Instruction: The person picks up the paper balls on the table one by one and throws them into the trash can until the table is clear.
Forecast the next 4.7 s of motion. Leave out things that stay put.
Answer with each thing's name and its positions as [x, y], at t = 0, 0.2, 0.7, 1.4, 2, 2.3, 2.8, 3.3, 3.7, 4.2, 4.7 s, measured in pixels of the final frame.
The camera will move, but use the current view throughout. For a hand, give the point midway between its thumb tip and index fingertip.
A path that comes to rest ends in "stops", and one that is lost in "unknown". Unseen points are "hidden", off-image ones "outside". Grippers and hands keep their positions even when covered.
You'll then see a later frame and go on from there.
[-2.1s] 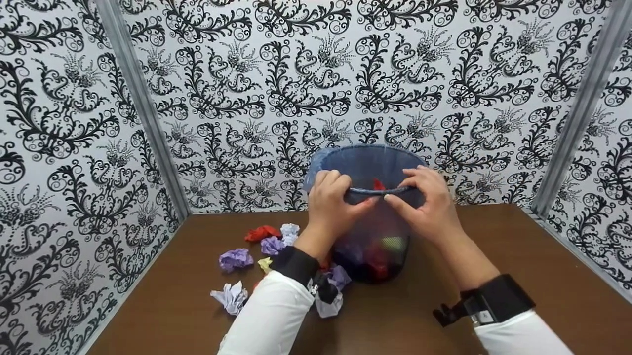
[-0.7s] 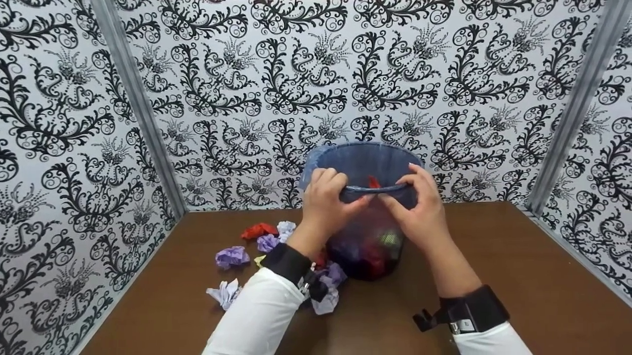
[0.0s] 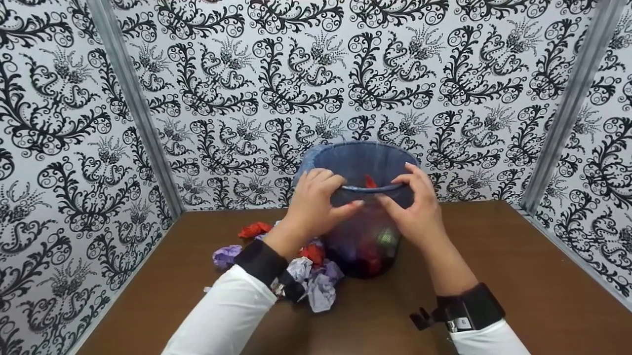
white paper ball: [224, 294] [224, 294] [224, 294] [224, 294] [231, 291] [230, 290] [230, 286] [233, 272] [243, 256] [259, 221] [276, 173]
left hand: [354, 199] [345, 193] [273, 216] [241, 270] [237, 294] [233, 297] [231, 295] [239, 283] [252, 265] [270, 230] [288, 181]

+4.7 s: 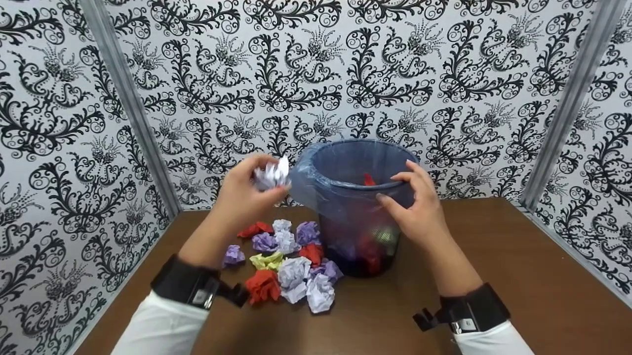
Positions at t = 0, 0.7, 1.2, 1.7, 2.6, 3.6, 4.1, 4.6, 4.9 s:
white paper ball: [273, 175] [313, 137] [331, 145] [337, 157] hidden hidden hidden hidden hidden
purple paper ball: [233, 255] hidden hidden hidden hidden [236, 255] [234, 254] [241, 240] [252, 225]
left hand: [285, 180] [326, 142] [339, 152] [346, 164] [282, 159] [238, 246] [240, 258] [247, 247] [260, 228]

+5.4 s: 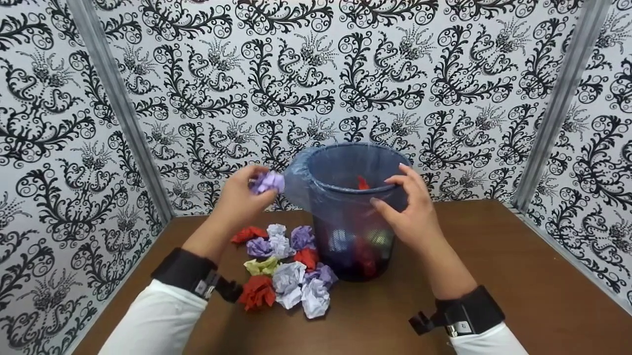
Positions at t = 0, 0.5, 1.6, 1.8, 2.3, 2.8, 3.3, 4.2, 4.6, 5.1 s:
purple paper ball: [268, 183] [298, 156] [342, 160] hidden hidden hidden hidden hidden hidden hidden
left hand: [277, 186] [306, 155] [345, 165] [347, 163] [331, 162] [272, 205] [263, 253] [264, 294] [259, 301] [257, 295]

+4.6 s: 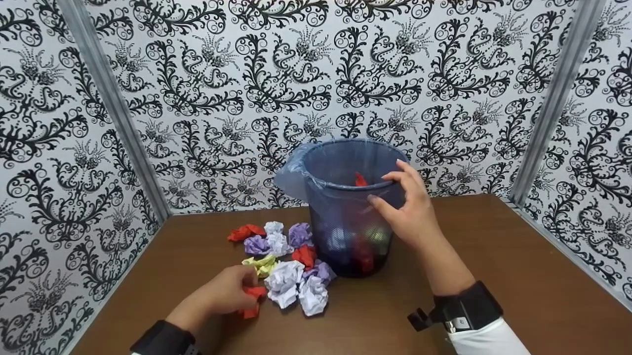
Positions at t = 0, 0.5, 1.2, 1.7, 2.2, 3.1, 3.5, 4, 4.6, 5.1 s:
red paper ball: [253, 300] [251, 294] [274, 249] [288, 202] [318, 161] [338, 158] [339, 165] hidden hidden hidden
left hand: [256, 299] [255, 293] [273, 251] [293, 202] [319, 159] [341, 158] [341, 163] [322, 163] [290, 215] [290, 277]

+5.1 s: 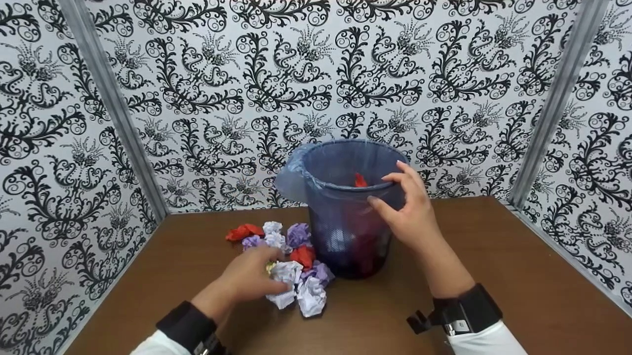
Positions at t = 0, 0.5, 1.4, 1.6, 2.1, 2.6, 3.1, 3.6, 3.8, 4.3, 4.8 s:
white paper ball: [282, 294] [280, 288] [275, 284] [272, 269] [278, 223] [302, 169] [330, 151] [337, 156] [338, 161] hidden hidden
left hand: [288, 277] [286, 291] [277, 290] [274, 277] [276, 232] [301, 179] [330, 160] [340, 161] [339, 165] [347, 164] [331, 182]

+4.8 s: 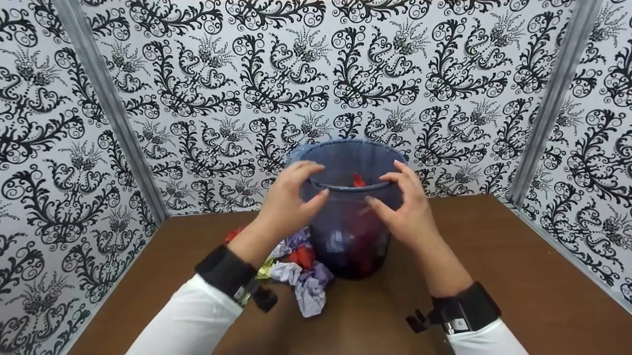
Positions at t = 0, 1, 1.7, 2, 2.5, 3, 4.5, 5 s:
white paper ball: [310, 297] [314, 297] [310, 298] [308, 298] [301, 259] [302, 195] hidden hidden
left hand: [328, 182] [318, 292] [313, 304] [312, 304] [309, 262] [309, 199] [333, 166] [319, 181]

